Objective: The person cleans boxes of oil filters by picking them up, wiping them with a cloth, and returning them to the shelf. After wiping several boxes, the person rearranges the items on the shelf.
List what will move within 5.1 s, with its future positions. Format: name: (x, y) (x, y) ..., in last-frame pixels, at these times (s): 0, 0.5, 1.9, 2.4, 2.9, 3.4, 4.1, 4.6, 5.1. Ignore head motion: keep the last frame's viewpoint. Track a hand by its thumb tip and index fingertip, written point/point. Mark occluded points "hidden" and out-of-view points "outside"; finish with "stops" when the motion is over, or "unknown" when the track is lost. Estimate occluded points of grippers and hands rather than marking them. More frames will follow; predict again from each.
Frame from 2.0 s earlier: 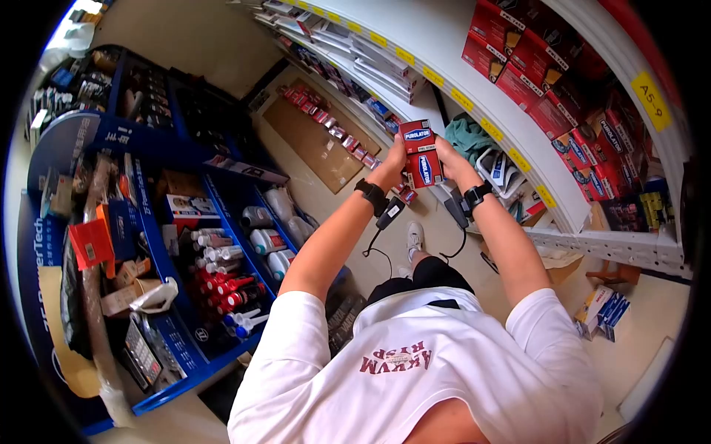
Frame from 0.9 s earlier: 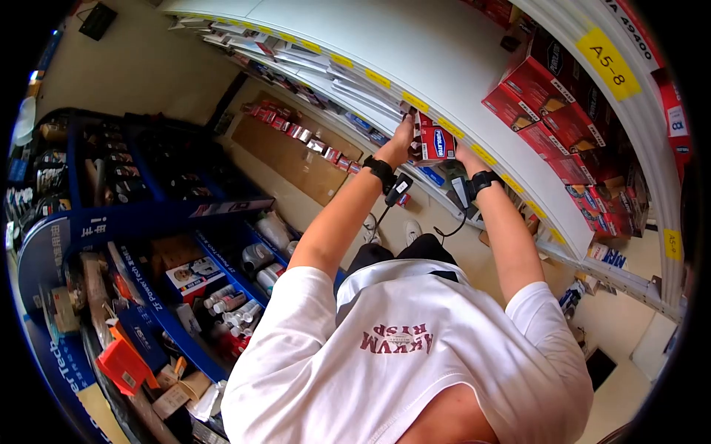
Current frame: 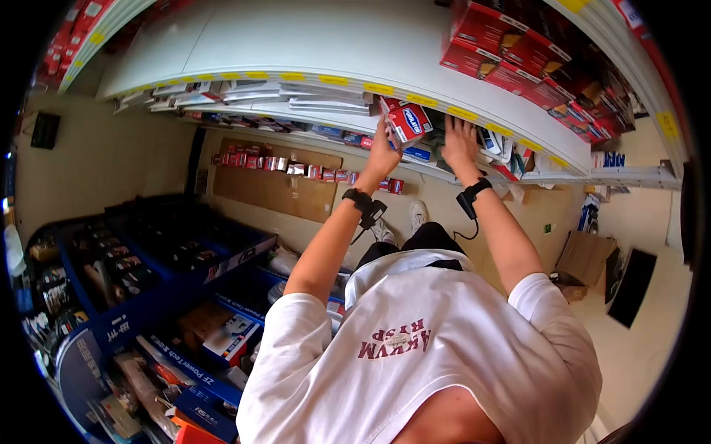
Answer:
red Purolator oil filter box: (410, 123) (411, 121) (411, 122) (411, 122) (411, 122) (411, 122) (411, 122) (404, 124) (406, 147)
green cleaning cloth: (443, 155) (444, 141) (421, 182) (410, 196) (396, 182) (397, 181) (447, 153) (444, 125) (456, 143)
left hand: (402, 141)/(389, 111) (416, 137)/(387, 100) (410, 183)/(412, 150) (407, 201)/(422, 167) (392, 182)/(401, 163) (393, 190)/(403, 158) (403, 163)/(399, 129) (415, 140)/(386, 103) (414, 160)/(384, 128)
right hand: (450, 138)/(455, 110) (452, 134)/(450, 127) (445, 185)/(433, 174) (420, 179)/(417, 154) (404, 199)/(420, 153) (389, 202)/(393, 163) (447, 161)/(454, 128) (446, 131)/(453, 105) (450, 154)/(454, 113)

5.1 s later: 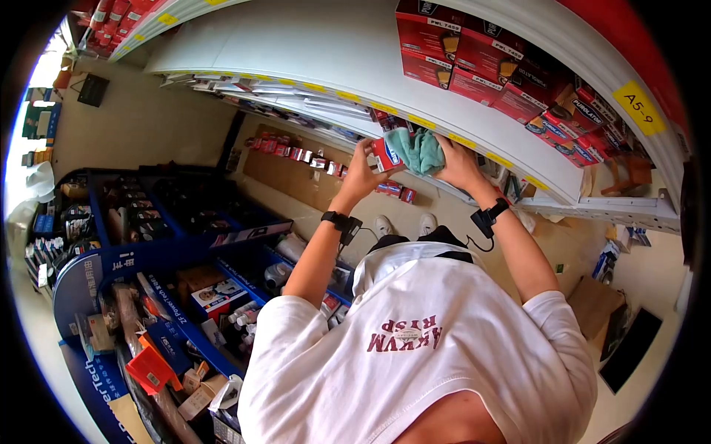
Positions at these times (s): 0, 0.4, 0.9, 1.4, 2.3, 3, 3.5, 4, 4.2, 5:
red Purolator oil filter box: (387, 154) (369, 185) (353, 189) (332, 179) (290, 165) (276, 175) (280, 169) (283, 168) (280, 171) (288, 174)
green cleaning cloth: (416, 151) (392, 167) (358, 167) (328, 162) (297, 147) (285, 152) (297, 148) (292, 154) (301, 144) (304, 147)
left hand: (394, 167)/(369, 135) (370, 187)/(355, 156) (354, 179)/(343, 167) (325, 161)/(316, 156) (274, 154)/(289, 147) (263, 163)/(275, 156) (260, 159)/(270, 147) (273, 157)/(279, 152) (272, 163)/(275, 148) (294, 182)/(280, 146)
right hand: (428, 165)/(434, 125) (403, 189)/(404, 145) (365, 181)/(370, 143) (339, 175)/(339, 140) (299, 163)/(306, 133) (289, 163)/(299, 130) (294, 156)/(301, 141) (292, 165)/(297, 144) (299, 154)/(307, 134) (306, 158)/(312, 128)

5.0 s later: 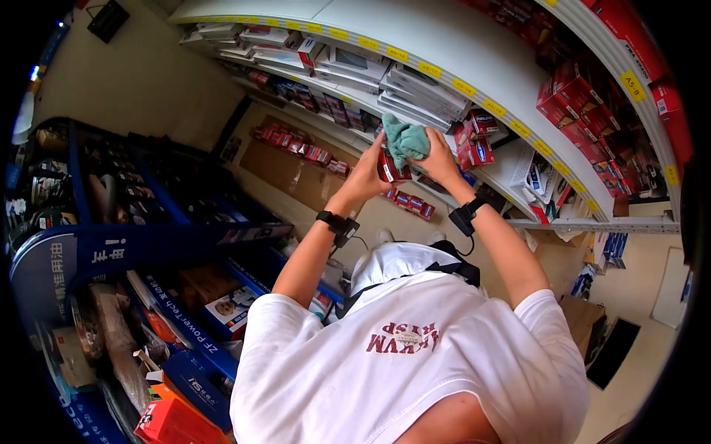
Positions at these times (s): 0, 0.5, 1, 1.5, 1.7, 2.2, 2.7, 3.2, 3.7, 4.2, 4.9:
red Purolator oil filter box: (392, 165) (375, 157) (375, 158) (380, 162) (384, 164) (393, 157) (398, 163) (403, 169) (404, 163) (418, 166) (490, 70)
green cleaning cloth: (405, 141) (416, 148) (400, 156) (404, 159) (411, 160) (425, 169) (411, 165) (425, 151) (425, 153) (426, 151) (445, 179)
left hand: (395, 176)/(388, 133) (380, 145)/(360, 134) (371, 142)/(379, 148) (373, 143)/(387, 149) (373, 145)/(386, 151) (394, 169)/(385, 127) (397, 178)/(403, 136) (402, 187)/(403, 148) (394, 150)/(399, 135) (421, 173)/(413, 145) (499, 85)/(487, 48)
right hand: (406, 153)/(421, 124) (415, 157)/(433, 134) (401, 169)/(415, 136) (415, 166)/(415, 137) (422, 167)/(422, 139) (437, 171)/(438, 147) (415, 174)/(417, 142) (431, 155)/(439, 134) (426, 165)/(430, 138) (427, 163)/(436, 138) (461, 173)/(456, 162)

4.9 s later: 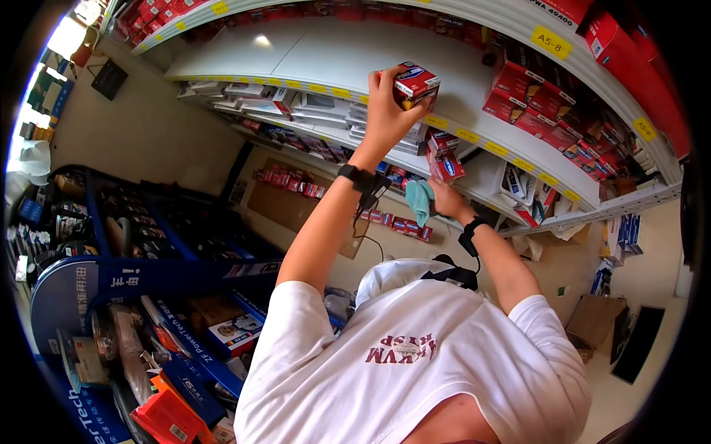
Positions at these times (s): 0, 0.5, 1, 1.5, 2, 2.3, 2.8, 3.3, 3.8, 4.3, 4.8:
red Purolator oil filter box: (416, 87) (453, 69) (473, 78) stops
red Purolator oil filter box: (447, 165) (447, 165) (447, 165) (447, 165) (443, 167) (445, 169) (443, 170) (431, 189) (426, 195) (405, 189) (382, 186)
green cleaning cloth: (419, 200) (430, 206) (449, 212) (447, 217) (468, 227) (476, 233) (475, 228) (479, 221) (470, 199) (433, 196) (399, 173)
left hand: (426, 99)/(405, 68) (470, 84)/(447, 51) (475, 103)/(472, 61) (444, 109)/(447, 88) (446, 174)/(437, 152) (450, 179)/(440, 155) (450, 182)/(437, 159) (447, 195)/(424, 174) (432, 211)/(414, 181) (416, 204)/(402, 166) (380, 201)/(380, 164)
right hand: (434, 191)/(428, 181) (444, 202)/(438, 186) (461, 209)/(458, 196) (461, 212)/(454, 201) (477, 229)/(476, 213) (487, 232)/(484, 216) (484, 230)/(484, 214) (489, 224)/(490, 207) (479, 205)/(479, 176) (448, 194)/(441, 168) (408, 172)/(398, 148)

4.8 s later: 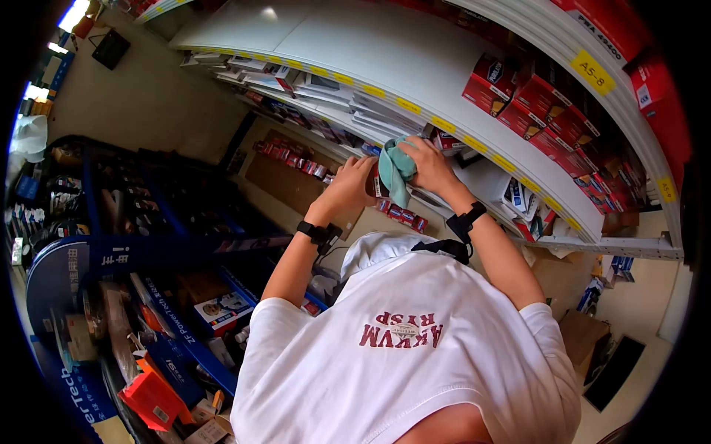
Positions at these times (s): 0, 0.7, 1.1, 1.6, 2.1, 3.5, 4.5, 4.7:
red Purolator oil filter box: (377, 180) (330, 152) (312, 154) (319, 162) (335, 153) (346, 167) (335, 153) (337, 154)
green cleaning cloth: (396, 170) (354, 164) (329, 178) (348, 161) (353, 163) (365, 180) (337, 176) (328, 178)
left hand: (372, 197)/(377, 157) (317, 153)/(311, 129) (289, 139)/(298, 127) (289, 142)/(305, 132) (311, 136)/(320, 130) (318, 147)/(331, 141) (320, 143)/(327, 145) (325, 145)/(330, 149)
right hand: (405, 169)/(398, 144) (362, 167)/(355, 141) (339, 180)/(327, 156) (352, 162)/(345, 134) (358, 166)/(353, 138) (369, 181)/(364, 153) (353, 181)/(342, 160) (343, 184)/(329, 167)

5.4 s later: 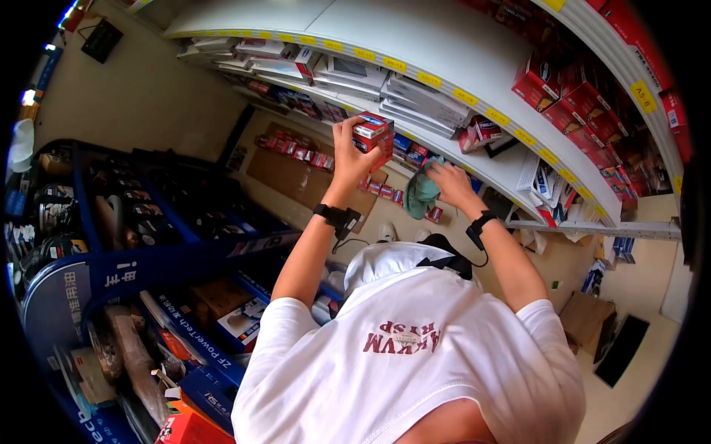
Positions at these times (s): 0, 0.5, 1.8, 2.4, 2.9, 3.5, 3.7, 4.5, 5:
red Purolator oil filter box: (372, 137) (402, 75) (563, 62) (553, 66) stops
green cleaning cloth: (421, 192) (455, 204) (484, 227) (476, 225) (477, 226) (483, 230) (483, 227) (474, 172) (475, 165)
red Purolator oil filter box: (479, 134) (479, 134) (479, 134) (479, 134) (479, 134) (484, 144) (484, 144) (458, 172) hidden
left hand: (381, 141)/(362, 117) (417, 91)/(405, 63) (572, 74)/(566, 41) (548, 89)/(536, 46) (469, 150)/(480, 136) (481, 152)/(487, 128) (481, 151)/(489, 128) (453, 182)/(459, 153) (456, 180)/(459, 152)
right hand: (441, 186)/(429, 173) (467, 203)/(467, 186) (491, 222)/(498, 211) (485, 222)/(488, 207) (488, 225)/(490, 210) (494, 231)/(497, 215) (495, 229)/(499, 213) (479, 178)/(486, 150) (476, 180)/(478, 143)

